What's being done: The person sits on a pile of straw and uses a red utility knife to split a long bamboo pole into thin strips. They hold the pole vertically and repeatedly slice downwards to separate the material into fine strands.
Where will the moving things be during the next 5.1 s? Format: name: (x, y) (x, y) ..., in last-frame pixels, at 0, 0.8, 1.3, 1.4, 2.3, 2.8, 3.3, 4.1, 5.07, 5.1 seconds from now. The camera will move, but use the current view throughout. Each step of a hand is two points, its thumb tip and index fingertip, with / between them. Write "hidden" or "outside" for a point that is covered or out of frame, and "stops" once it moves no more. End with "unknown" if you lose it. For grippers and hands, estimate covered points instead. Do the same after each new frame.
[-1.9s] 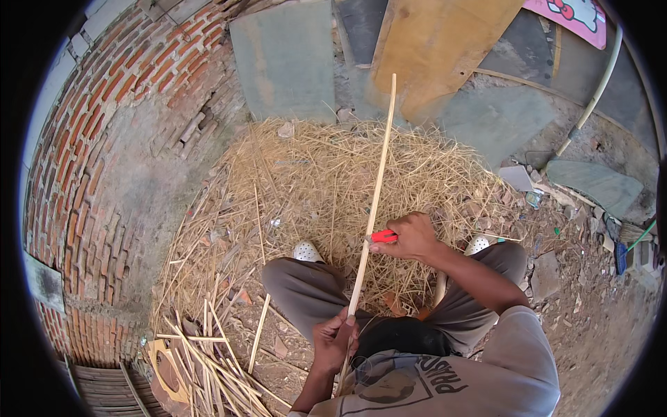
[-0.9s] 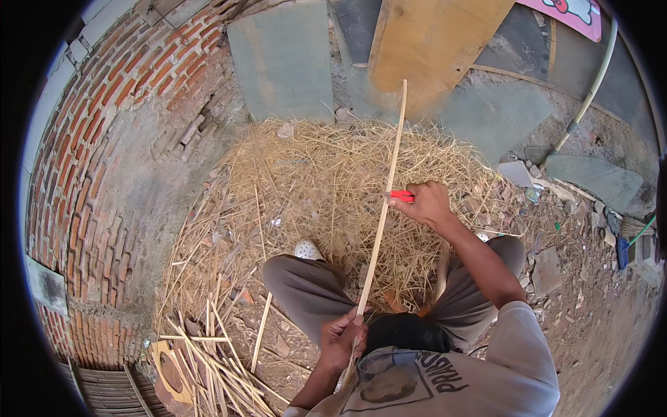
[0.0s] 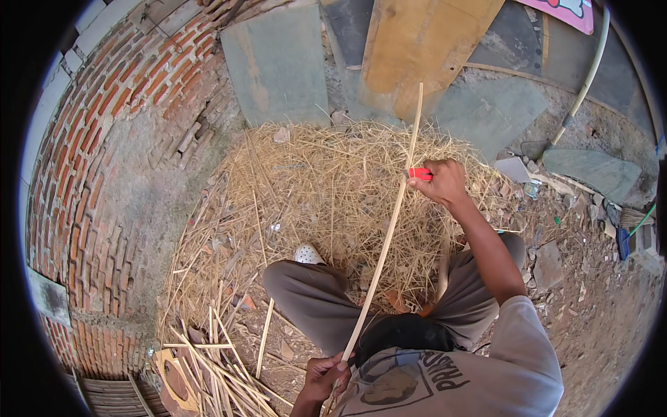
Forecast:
long bamboo strip: (388, 242) (404, 265) (345, 222) (353, 213) (385, 237) (401, 255) (345, 221) (376, 223) (376, 238) (377, 236)
red utility knife: (421, 173) (479, 129) (375, 250) (377, 249) (409, 181) (457, 138) (383, 236) (394, 218) (398, 218) (400, 213)
left hand: (342, 363)/(352, 353) (310, 368)/(316, 361) (344, 305)/(340, 287) (350, 303)/(345, 283) (360, 329)/(366, 306) (336, 375)/(343, 358) (344, 319)/(344, 299) (364, 323)/(367, 303) (352, 351)/(353, 328) (352, 349)/(353, 326)
right hand: (405, 181)/(431, 177) (465, 120)/(478, 145) (368, 262)/(391, 241) (368, 267)/(390, 245) (389, 199)/(416, 195) (446, 130)/(459, 151) (371, 250)/(395, 230) (379, 239)/(409, 217) (385, 224)/(410, 215) (384, 223)/(409, 213)

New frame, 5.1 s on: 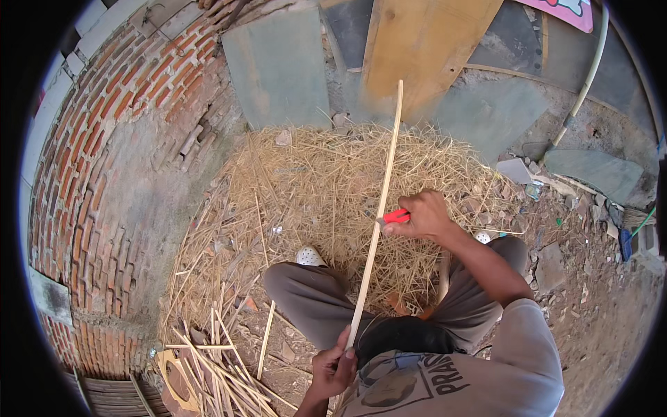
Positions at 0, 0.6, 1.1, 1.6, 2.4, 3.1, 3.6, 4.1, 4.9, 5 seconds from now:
long bamboo strip: (374, 240) (376, 226) (377, 239) (402, 258) (342, 233) (365, 232) (408, 199) (376, 209) (372, 228) (370, 231)
red utility knife: (397, 217) (395, 209) (405, 197) (457, 144) (375, 248) (383, 233) (369, 250) (391, 221) (394, 214) (385, 236)
left hand: (350, 351)/(351, 329) (363, 327)/(363, 301) (344, 359)/(346, 335) (332, 391)/(338, 371) (339, 317)/(334, 295) (354, 329)/(354, 306) (368, 329)/(372, 301) (357, 303)/(361, 277) (353, 319)/(356, 295) (349, 327)/(352, 305)
right hand: (382, 227)/(407, 217) (383, 217)/(411, 209) (390, 209)/(418, 196) (441, 144)/(461, 151) (363, 258)/(390, 241) (374, 226)/(403, 215) (360, 264)/(383, 246) (373, 236)/(399, 226) (376, 233)/(404, 221) (373, 248)/(402, 231)

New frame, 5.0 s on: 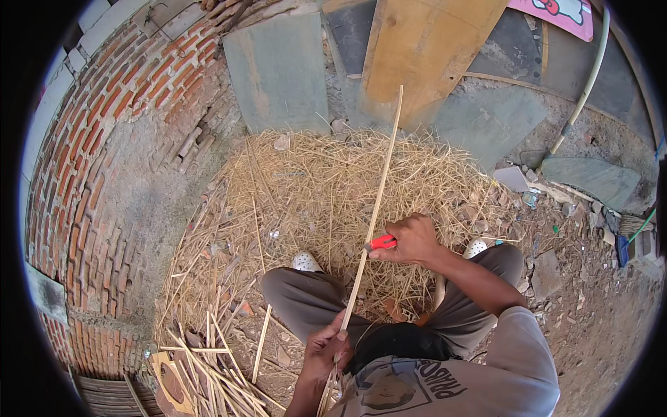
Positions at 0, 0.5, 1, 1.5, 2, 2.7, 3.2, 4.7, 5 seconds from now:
long bamboo strip: (369, 238) (394, 264) (380, 232) (389, 184) (366, 199) (410, 197) (407, 217) (369, 212) (369, 215)
red utility knife: (384, 243) (448, 155) (416, 171) (451, 170) (421, 204) (433, 184) (432, 179) (378, 256) (379, 257)
left hand: (346, 333)/(349, 311) (324, 387)/(331, 370) (327, 336)/(331, 316) (324, 294)/(315, 274) (348, 194)/(354, 188) (354, 279)/(340, 262) (359, 328)/(368, 336) (354, 317)/(371, 317) (355, 317)/(370, 319)
right hand: (372, 254)/(401, 238) (436, 153)/(452, 164) (406, 169)/(404, 189) (441, 152)/(434, 163) (419, 180)/(406, 189) (414, 172)/(410, 191) (416, 169)/(413, 189) (368, 265)/(399, 250) (368, 263)/(399, 249)

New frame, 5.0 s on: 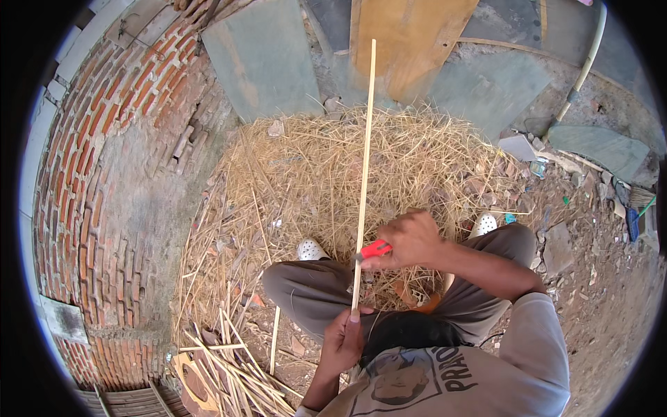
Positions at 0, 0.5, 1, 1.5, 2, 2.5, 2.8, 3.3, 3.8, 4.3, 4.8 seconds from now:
long bamboo strip: (363, 203) (361, 206) (361, 218) (375, 223) (364, 215) (371, 220) (370, 223) (377, 225) (403, 231) (358, 217) (362, 204)
red utility knife: (376, 249) (374, 244) (378, 229) (394, 187) (383, 220) (391, 203) (390, 204) (395, 197) (436, 139) (383, 225) (380, 235)
left hand: (355, 315)/(372, 315) (355, 311)/(366, 308) (354, 319)/(372, 319) (362, 334)/(380, 331) (360, 323)/(373, 321) (363, 332)/(376, 328) (362, 332)/(376, 329) (362, 344)/(374, 339) (362, 362)/(370, 356) (347, 318)/(369, 315) (353, 304)/(378, 302)
right hand: (365, 256)/(398, 237) (364, 263)/(393, 236) (365, 245)/(397, 224) (382, 194)/(411, 187) (367, 240)/(399, 222) (375, 219)/(408, 204) (375, 220)/(407, 205) (381, 208)/(408, 198) (424, 137)/(444, 146) (369, 239)/(398, 223) (366, 254)/(396, 231)

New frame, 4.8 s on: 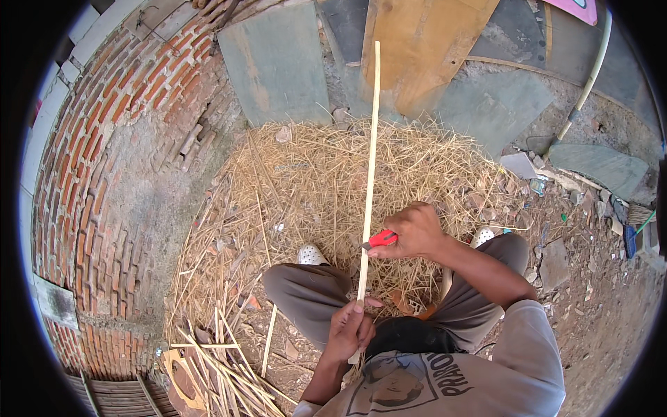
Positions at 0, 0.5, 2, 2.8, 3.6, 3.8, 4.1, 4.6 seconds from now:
long bamboo strip: (369, 208) (366, 213) (364, 227) (367, 230) (385, 251) (393, 225) (358, 219) (369, 217)
red utility knife: (384, 239) (382, 233) (382, 229) (385, 220) (404, 178) (415, 182) (410, 194) (384, 242)
left hand: (355, 304)/(378, 304) (357, 305)/(378, 306) (354, 316)/(375, 316) (356, 322)/(376, 324) (367, 350)/(385, 353) (360, 348)/(380, 347) (351, 323)/(360, 306) (357, 317)/(364, 295)
right hand: (370, 256)/(399, 236) (369, 250)/(399, 229) (368, 247)/(397, 232) (372, 235)/(403, 221) (394, 186)/(417, 190) (397, 183)/(418, 189) (391, 208)/(413, 204) (372, 261)/(400, 234)

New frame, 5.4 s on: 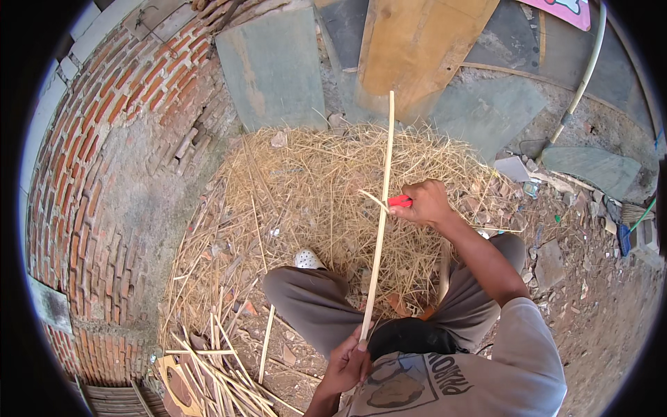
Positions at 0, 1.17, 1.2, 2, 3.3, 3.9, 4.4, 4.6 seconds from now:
long bamboo strip: (379, 242) (374, 235) (373, 235) (381, 238) (376, 245) (383, 256) (354, 258) (362, 247)
red utility knife: (400, 201) (391, 218) (391, 219) (404, 191) (396, 211) (408, 184) (411, 199) (380, 250)
left hand: (363, 344)/(371, 324) (362, 337)/(364, 313) (362, 337)/(364, 314) (358, 343)/(362, 321) (375, 306)/(379, 291) (376, 318)/(382, 304) (350, 327)/(356, 312) (362, 306)/(365, 289)
right hand: (388, 211)/(413, 202) (378, 234)/(405, 218) (378, 234)/(403, 217) (395, 197)/(404, 192) (384, 221)/(412, 211) (396, 191)/(422, 187) (397, 203)/(414, 203) (370, 264)/(391, 245)

